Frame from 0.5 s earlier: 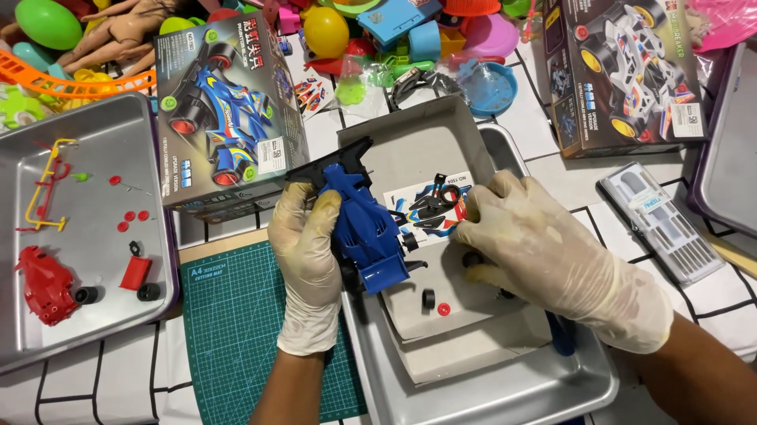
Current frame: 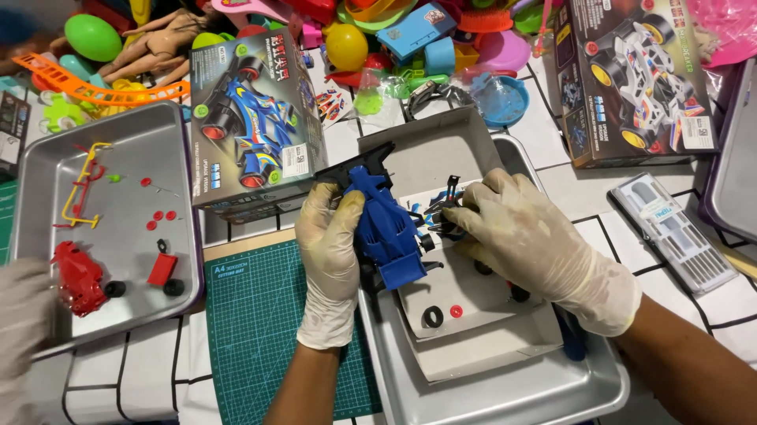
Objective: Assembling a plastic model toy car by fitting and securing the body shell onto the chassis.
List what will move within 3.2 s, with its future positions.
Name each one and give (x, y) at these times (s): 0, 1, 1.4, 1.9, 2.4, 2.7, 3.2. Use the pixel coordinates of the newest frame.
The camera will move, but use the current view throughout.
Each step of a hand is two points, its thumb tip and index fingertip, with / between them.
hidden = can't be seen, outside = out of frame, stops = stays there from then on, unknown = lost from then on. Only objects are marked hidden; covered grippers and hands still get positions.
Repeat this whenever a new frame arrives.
blue model car with black chassis: (381, 224) (393, 217) (430, 247) (441, 248) (440, 249) (440, 249) (436, 257)
small black toy wheel: hidden (485, 214) (483, 201) (479, 203) (477, 201) (475, 203) (470, 207)
left hand: (356, 199)/(348, 186) (372, 197)/(363, 178) (407, 229)/(394, 203) (414, 229)/(400, 196) (414, 231)/(401, 196) (413, 233)/(399, 198) (413, 227)/(422, 182)
right hand: (463, 243)/(450, 210) (487, 216)/(500, 203) (495, 209)/(484, 182) (492, 209)/(481, 188) (490, 212)/(482, 186) (488, 214)/(480, 187) (483, 217)/(477, 195)

